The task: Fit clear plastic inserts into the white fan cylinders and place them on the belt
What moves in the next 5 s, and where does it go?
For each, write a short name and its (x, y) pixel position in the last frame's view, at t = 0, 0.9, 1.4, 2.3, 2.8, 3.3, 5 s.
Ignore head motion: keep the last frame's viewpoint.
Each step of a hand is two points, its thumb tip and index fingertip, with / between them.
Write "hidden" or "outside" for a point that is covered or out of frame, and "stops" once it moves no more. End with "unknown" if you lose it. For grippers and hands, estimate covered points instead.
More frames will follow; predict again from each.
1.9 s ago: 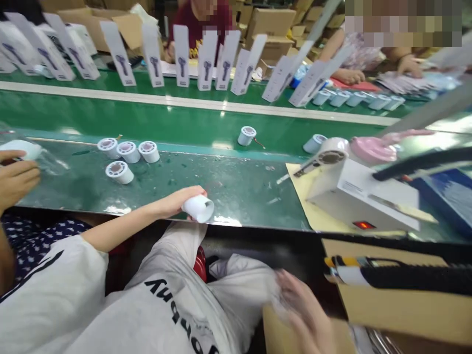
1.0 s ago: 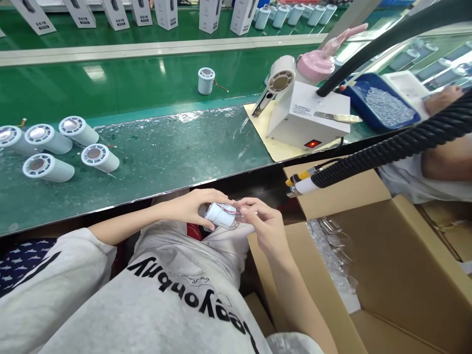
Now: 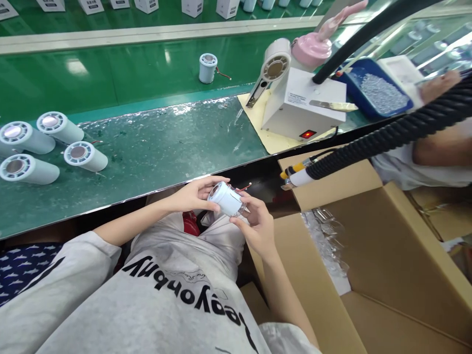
white fan cylinder: (225, 199) (258, 205) (243, 221) (233, 222) (243, 215) (275, 196) (228, 219)
clear plastic insert: (243, 210) (264, 217) (257, 228) (246, 231) (251, 227) (264, 206) (231, 228)
left hand: (220, 214)/(231, 182) (246, 217)/(262, 192) (228, 239)/(257, 210) (222, 242)/(247, 210) (230, 231)/(253, 197) (271, 202)/(282, 185) (222, 224)/(227, 208)
right hand: (229, 218)/(238, 201) (250, 220)/(258, 209) (248, 237)/(251, 215) (255, 212)/(235, 218) (260, 209)/(244, 211) (278, 191)/(263, 192) (250, 219)/(241, 210)

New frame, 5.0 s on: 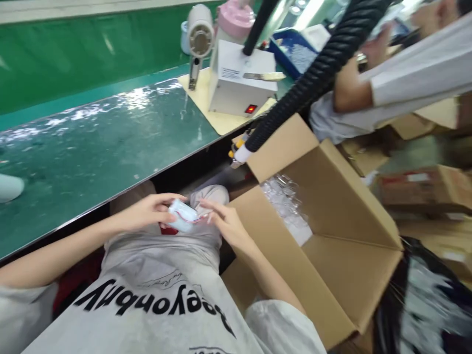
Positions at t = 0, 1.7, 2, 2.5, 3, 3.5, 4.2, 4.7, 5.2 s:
white fan cylinder: (182, 215) (109, 54) stops
white fan cylinder: (9, 188) (116, 193) (156, 221) (166, 209) (176, 211) (172, 214) (172, 221) (175, 217) (221, 184)
clear plastic insert: hidden (228, 210) (190, 197) (194, 207) (195, 205) (196, 216) (195, 218) (197, 216) (225, 198)
left hand: (181, 221)/(188, 202) (115, 167)/(142, 190) (175, 199)/(174, 211) (181, 216)/(182, 203) (180, 227)/(191, 198) (175, 235)/(188, 194) (173, 241)/(190, 202) (172, 238)/(189, 196) (222, 188)/(227, 166)
right hand: (210, 207)/(204, 200) (208, 215)/(199, 201) (183, 206)/(175, 197) (178, 217)/(195, 220) (188, 204)/(193, 216) (185, 228)/(187, 207) (189, 222)/(190, 205) (194, 209)/(193, 204) (235, 184)/(224, 185)

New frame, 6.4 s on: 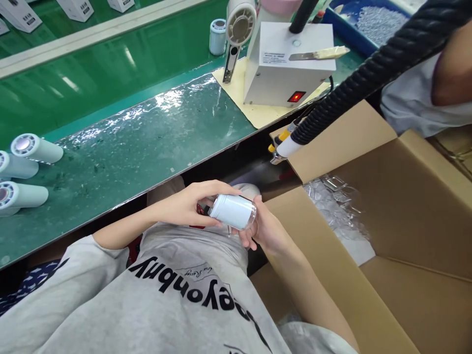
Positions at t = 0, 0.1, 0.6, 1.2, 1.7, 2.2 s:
white fan cylinder: (232, 210) (232, 209) (229, 211) (230, 211) (231, 214) (214, 186)
clear plastic insert: (248, 215) (248, 215) (246, 218) (246, 217) (240, 218) (219, 192)
left hand: (224, 229)/(244, 197) (225, 230)/(242, 194) (222, 237)/(241, 196) (224, 235)/(239, 196) (215, 238)/(238, 192) (211, 182)/(211, 162)
right hand: (252, 191)/(230, 207) (255, 194)/(230, 207) (254, 214)/(236, 204) (250, 208)/(240, 197) (233, 236)/(233, 205) (265, 203)/(257, 185)

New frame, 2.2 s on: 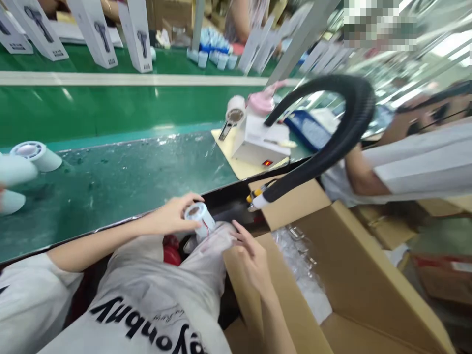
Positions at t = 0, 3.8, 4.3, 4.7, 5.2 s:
white fan cylinder: (200, 218) (203, 107) stops
white fan cylinder: hidden hidden (34, 182) (65, 185) (175, 227)

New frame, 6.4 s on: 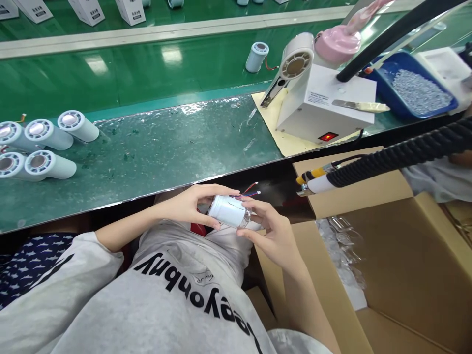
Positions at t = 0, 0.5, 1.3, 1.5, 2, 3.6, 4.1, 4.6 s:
white fan cylinder: (227, 210) (227, 215) (228, 218) (228, 219) (227, 215) hidden (212, 65) (212, 65)
white fan cylinder: hidden (93, 154) (93, 154) (93, 154) (93, 154) hidden (62, 152) (171, 183)
left hand: (222, 233)/(243, 196) (219, 237)/(241, 202) (218, 239)/(242, 206) (217, 239)/(244, 206) (221, 234)/(239, 202) unknown
right hand: (233, 230)/(239, 206) (237, 230)/(238, 206) (245, 208)/(235, 212) (248, 204)/(231, 214) (254, 217)/(229, 207) unknown

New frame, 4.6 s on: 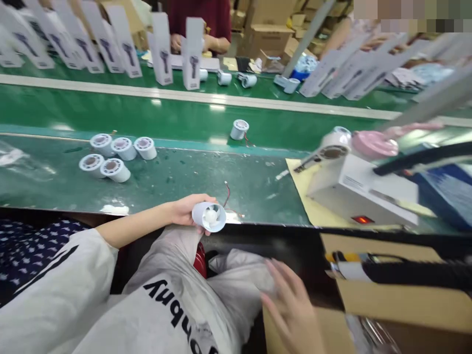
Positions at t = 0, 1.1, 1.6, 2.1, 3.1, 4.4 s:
white fan cylinder: (209, 216) (243, 255) (244, 263) (270, 259) (285, 276) (259, 290)
clear plastic insert: (271, 285) (264, 273) (266, 280) (282, 281) (297, 297) (276, 310)
left hand: (219, 201)/(215, 216) (242, 276)/(260, 249) (236, 286)/(264, 255) (269, 274)/(281, 244) (268, 288)/(300, 267) (242, 304)/(283, 287)
right hand: (243, 273)/(241, 251) (248, 275)/(250, 258) (249, 286)/(258, 261) (280, 281)/(283, 265) (277, 295)/(290, 280) (292, 290)/(261, 286)

